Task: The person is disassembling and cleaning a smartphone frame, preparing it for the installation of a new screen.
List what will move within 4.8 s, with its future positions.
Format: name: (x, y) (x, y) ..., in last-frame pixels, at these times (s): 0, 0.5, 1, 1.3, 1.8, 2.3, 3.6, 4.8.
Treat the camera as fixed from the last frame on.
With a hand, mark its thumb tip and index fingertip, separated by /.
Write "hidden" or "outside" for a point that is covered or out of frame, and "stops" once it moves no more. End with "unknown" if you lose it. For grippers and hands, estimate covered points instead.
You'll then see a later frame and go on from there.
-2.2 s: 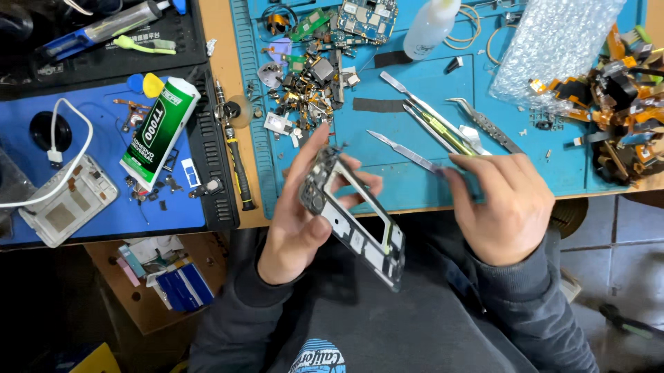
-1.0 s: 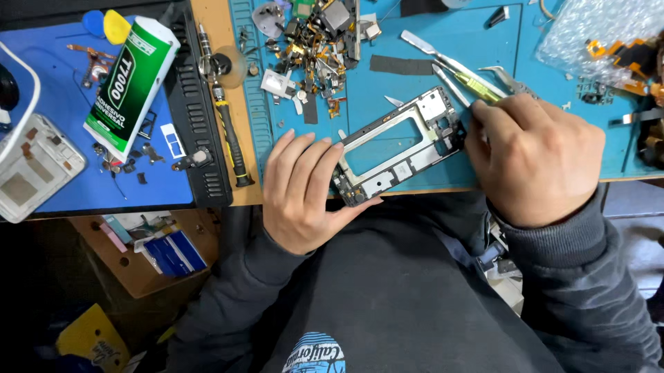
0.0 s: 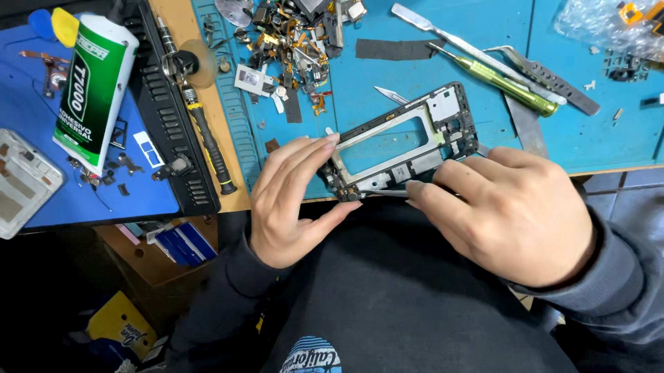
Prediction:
smartphone mid-frame: (398, 143) (393, 146) (391, 146) (393, 146) (390, 148) (391, 157) (395, 152) (305, 192)
straight metal tweezers: (420, 191) (406, 194) (408, 186) (411, 186) (404, 192) (408, 194) (528, 178) (457, 192)
left hand: (363, 198)/(331, 148) (360, 198)/(330, 145) (363, 195)/(330, 145) (362, 196)/(333, 146) (356, 199)/(347, 185) (356, 209)/(344, 208) (377, 197)/(321, 130) (335, 219)/(233, 142)
right hand: (418, 191)/(426, 193) (410, 198)/(421, 210) (408, 194)/(405, 179) (405, 192)/(401, 179) (395, 196)/(397, 180) (406, 197)/(402, 187) (533, 185)/(530, 164) (459, 193)/(456, 178)

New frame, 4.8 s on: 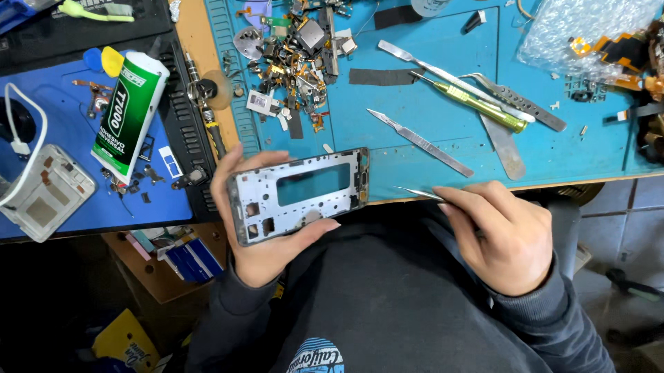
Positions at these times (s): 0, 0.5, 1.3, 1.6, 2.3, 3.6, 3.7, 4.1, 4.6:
smartphone mid-frame: (301, 195) (296, 183) (329, 164) (328, 165) (324, 168) stops
straight metal tweezers: (441, 199) (440, 196) (448, 193) (439, 183) (433, 183) stops
left hand: (329, 221)/(239, 151) (299, 222)/(227, 136) (374, 207)/(346, 149) (387, 186)/(373, 139) (388, 191)/(368, 140) (381, 159)/(378, 155) (379, 160)/(377, 157) (386, 174)/(387, 166) (376, 165)/(376, 168)
right hand: (445, 201)/(441, 188) (444, 197)/(443, 185) (451, 192)/(453, 188) (445, 184)/(440, 180) (437, 181)/(435, 176) stops

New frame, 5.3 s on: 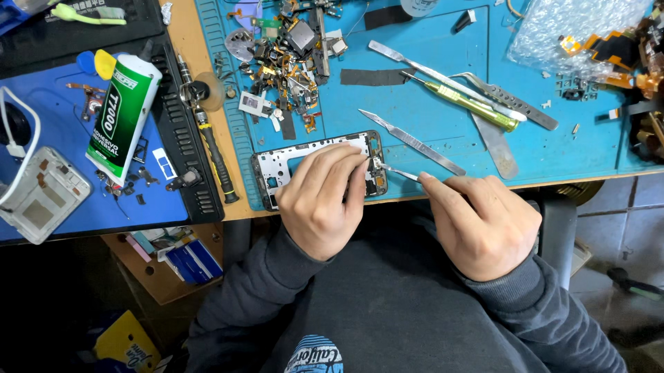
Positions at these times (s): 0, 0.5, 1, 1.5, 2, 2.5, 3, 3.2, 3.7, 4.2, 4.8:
smartphone mid-frame: (320, 170) (317, 172) (320, 172) (322, 171) (322, 171) (324, 167) (317, 190) (317, 223) (335, 221) (359, 218) (373, 226)
straight metal tweezers: (425, 180) (413, 192) (402, 199) (403, 197) (404, 195) (447, 194) (471, 197) (457, 218) (440, 316) (404, 285) (417, 284)
left hand: (363, 158)/(363, 157) (359, 158)/(360, 160) (357, 160)/(362, 160) (359, 159)/(362, 156) (358, 157)/(361, 156) (371, 174)/(362, 150) (386, 198)/(375, 163) (396, 245)/(342, 277) (352, 295)/(331, 311) (340, 288)/(331, 299) (383, 306)/(336, 278)
right hand: (433, 180)/(425, 175) (413, 190)/(401, 184) (415, 210)/(399, 188) (410, 198)/(403, 188) (415, 195)/(401, 187) (461, 200)/(454, 182) (474, 203)/(465, 183) (464, 226)/(450, 210) (391, 302)/(388, 276) (379, 287)/(369, 287) (391, 273)/(384, 281)

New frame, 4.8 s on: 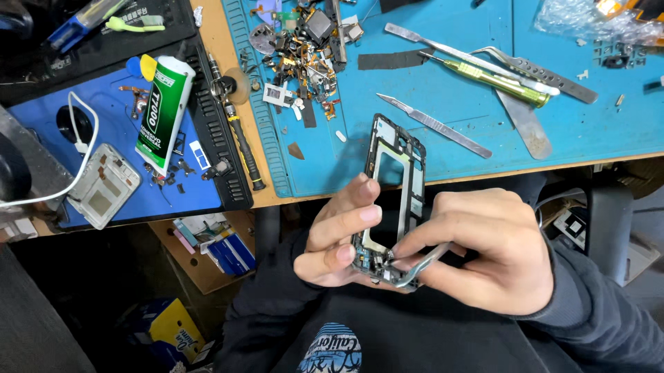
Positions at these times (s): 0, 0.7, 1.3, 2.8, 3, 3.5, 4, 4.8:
smartphone mid-frame: (390, 202) (391, 213) (390, 137) (401, 149) (403, 151) (393, 153) (382, 174) (366, 148)
straight metal tweezers: (434, 257) (455, 272) (512, 121) (525, 140) (518, 153) (507, 140) (502, 203) (493, 165)
left hand: (403, 285)/(351, 250) (431, 281)/(407, 196) (467, 168)/(449, 112) (279, 48)/(278, 18) (351, 86)/(336, 54) (434, 177)/(445, 108) (443, 180)/(423, 201) (424, 177)/(409, 120)
right hand: (407, 247)/(400, 254) (430, 236)/(433, 222) (456, 151)/(464, 126) (472, 160)/(485, 147) (470, 165)/(486, 156) (464, 169)/(470, 148) (445, 219)/(456, 196) (501, 163)/(497, 155)

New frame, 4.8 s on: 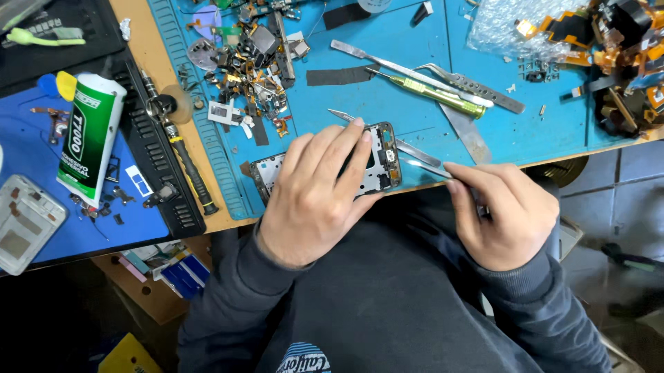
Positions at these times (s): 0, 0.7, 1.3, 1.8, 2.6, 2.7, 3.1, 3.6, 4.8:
smartphone mid-frame: (327, 166) (326, 161) (329, 172) (335, 175) (337, 176) (337, 177) (335, 174) (341, 176) (368, 167)
straight metal tweezers: (448, 175) (442, 170) (424, 182) (423, 177) (434, 179) (437, 181) (434, 175) (433, 169) (444, 168)
left hand: (386, 190)/(367, 138) (381, 148)/(372, 123) (385, 158)/(366, 129) (405, 170)/(357, 142) (402, 178)/(369, 150) (403, 180)/(373, 150) (392, 182)/(374, 153) (393, 188)/(396, 150) (418, 147)/(406, 128)
right hand: (455, 174)/(451, 165) (445, 170)/(447, 166) (430, 181)/(429, 180) (427, 179)/(428, 173) (434, 174)/(437, 172) (438, 176)/(438, 174) (433, 174)/(434, 169) (436, 169)/(440, 165) (454, 178)/(442, 162)

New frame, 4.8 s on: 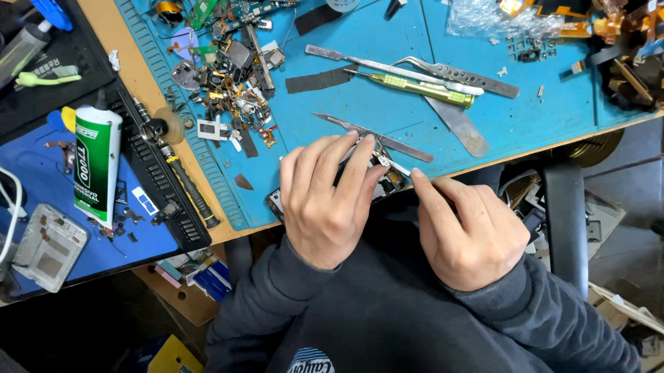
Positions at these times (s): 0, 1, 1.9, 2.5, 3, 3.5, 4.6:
smartphone mid-frame: (337, 184) (344, 185) (346, 186) (343, 187) (342, 188) (340, 190) (336, 319)
straight metal tweezers: (417, 178) (410, 192) (406, 185) (408, 186) (425, 168) (425, 142) (398, 109)
left hand: (386, 160)/(372, 142) (373, 153)/(370, 150) (378, 157)/(373, 147) (373, 154)/(369, 145) (366, 151)/(361, 146) (360, 159)/(359, 146) (364, 364)/(295, 303)
right hand: (428, 188)/(416, 172) (433, 210)/(412, 185) (419, 190)/(410, 180) (427, 197)/(412, 180) (450, 192)/(433, 169) (451, 163)/(431, 146) (355, 292)/(344, 265)

